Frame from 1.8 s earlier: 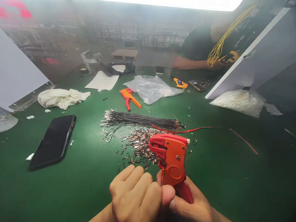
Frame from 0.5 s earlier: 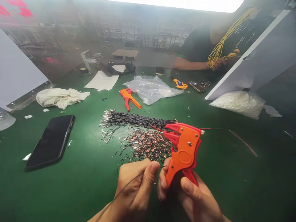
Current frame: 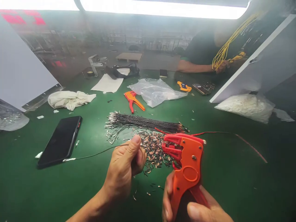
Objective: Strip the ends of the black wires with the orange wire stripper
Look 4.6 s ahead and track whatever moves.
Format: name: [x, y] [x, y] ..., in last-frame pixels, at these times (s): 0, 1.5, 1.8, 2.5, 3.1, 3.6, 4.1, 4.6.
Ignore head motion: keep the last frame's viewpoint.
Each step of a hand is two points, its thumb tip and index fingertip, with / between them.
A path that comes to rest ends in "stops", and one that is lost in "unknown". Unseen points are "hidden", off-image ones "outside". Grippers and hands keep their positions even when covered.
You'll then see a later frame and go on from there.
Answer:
orange and red wire stripper: [189, 174] hidden hidden [200, 164] [207, 169] [189, 177] [199, 153] [198, 167]
black wire with metal terminal: [103, 152] [118, 154] [122, 150] [121, 146] [139, 164] [145, 199] [135, 192] [129, 184]
left hand: [140, 135]/[138, 166] [149, 143]/[142, 177] [151, 140]/[147, 164] [152, 145]/[144, 161] [172, 171]/[162, 181] [174, 180]/[165, 192] [163, 165]/[161, 180] [163, 160]/[161, 174]

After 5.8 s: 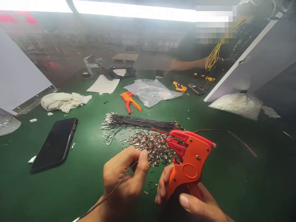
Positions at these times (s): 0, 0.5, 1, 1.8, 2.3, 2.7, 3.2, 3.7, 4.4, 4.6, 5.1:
orange and red wire stripper: [189, 171] [179, 175] [178, 176] [177, 175] [177, 176] [176, 171] [193, 166] [195, 167] [187, 167] [185, 163] [187, 164]
black wire with metal terminal: [113, 190] [115, 182] [117, 188] [124, 173] [126, 178] [126, 166] [131, 161] [125, 174] [128, 180] [127, 184] [140, 175]
left hand: [143, 153]/[145, 168] [152, 160]/[153, 183] [156, 166]/[158, 191] [157, 165]/[158, 193] [159, 168]/[158, 198] [155, 160]/[155, 182] [159, 155]/[158, 172] [156, 160]/[158, 168] [150, 160]/[154, 167] [155, 160]/[157, 172] [154, 163]/[158, 176]
right hand: [185, 200]/[166, 187] [177, 204]/[158, 191] [173, 201]/[162, 199] [171, 199]/[163, 201] [172, 197]/[169, 206] [174, 191]/[167, 200] [188, 183]/[172, 158] [195, 190]/[164, 164] [175, 186]/[164, 181] [168, 175]/[163, 183] [165, 177]/[168, 183]

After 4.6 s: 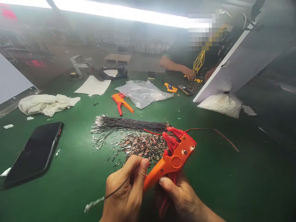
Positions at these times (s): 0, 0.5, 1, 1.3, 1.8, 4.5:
orange and red wire stripper: [174, 163] [176, 164] [177, 168] [172, 162] [171, 161] [166, 174]
black wire with metal terminal: [116, 191] [130, 180] [124, 178] [112, 172] [99, 144] [110, 141]
left hand: [145, 162]/[147, 175] [144, 165]/[148, 179] [143, 161]/[146, 176] [142, 158]/[143, 171] [122, 135]/[126, 150] [132, 138]/[127, 162]
right hand: [158, 177]/[154, 186] [155, 180]/[158, 184] [155, 187]/[158, 188] [152, 205]/[139, 184] [175, 206]/[156, 168] [161, 201]/[158, 202]

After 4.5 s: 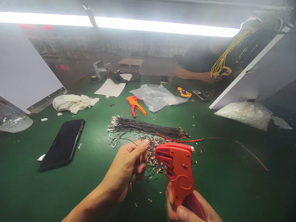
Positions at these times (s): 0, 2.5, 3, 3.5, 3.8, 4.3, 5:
orange and red wire stripper: [182, 181] hidden [191, 162] [191, 162] [191, 168] [194, 163] [197, 156]
black wire with metal terminal: [129, 140] [131, 145] [131, 149] [140, 156] [139, 158] [140, 156] [135, 158]
left hand: [150, 140]/[145, 163] [154, 142]/[146, 155] [155, 146]/[150, 158] [163, 157]/[158, 169] [158, 154]/[154, 166] [159, 154]/[157, 164] [162, 158]/[158, 168]

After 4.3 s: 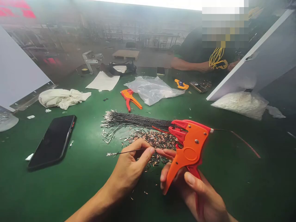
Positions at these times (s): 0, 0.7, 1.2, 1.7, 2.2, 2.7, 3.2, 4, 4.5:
orange and red wire stripper: [189, 155] [192, 149] [191, 163] [183, 165] [184, 174] [185, 180] [180, 182] [179, 175] [190, 172]
black wire with metal terminal: [133, 151] [128, 153] [127, 188] hidden hidden hidden hidden hidden [112, 169]
left hand: [154, 148]/[151, 158] [156, 153]/[152, 163] [164, 163]/[167, 176] [156, 180]/[168, 188] [160, 180]/[170, 188] [165, 182]/[170, 190] [162, 184]/[166, 208] [164, 184]/[172, 198] [148, 148]/[142, 166]
right hand: [187, 174]/[168, 153] [190, 175]/[172, 160] [190, 198]/[168, 173] [186, 220]/[161, 178] outside/[165, 192] outside/[160, 200] outside/[160, 219] [182, 199]/[173, 210] [196, 201]/[169, 187]

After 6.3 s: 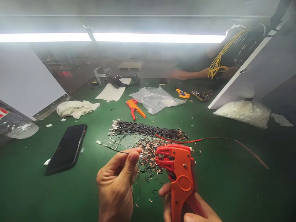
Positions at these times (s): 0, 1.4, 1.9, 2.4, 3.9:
orange and red wire stripper: [183, 183] [183, 173] [186, 170] [209, 163] [199, 171]
black wire with metal terminal: [119, 152] [120, 157] [122, 169] [168, 189] [138, 163]
left hand: [139, 152]/[139, 151] [140, 157]/[144, 161] [147, 167]/[153, 165] [183, 198]/[190, 203] [162, 166]/[163, 167]
right hand: [186, 221]/[161, 193] [188, 203]/[166, 191] outside/[170, 180] [187, 178]/[180, 155] [189, 211]/[174, 176]

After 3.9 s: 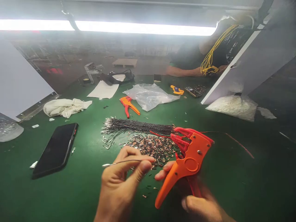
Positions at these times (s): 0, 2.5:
orange and red wire stripper: [190, 165] [177, 187]
black wire with metal terminal: [128, 160] [120, 147]
left hand: [153, 163]/[154, 163] [137, 146]/[133, 164]
right hand: [180, 205]/[166, 171] [170, 221]/[163, 208]

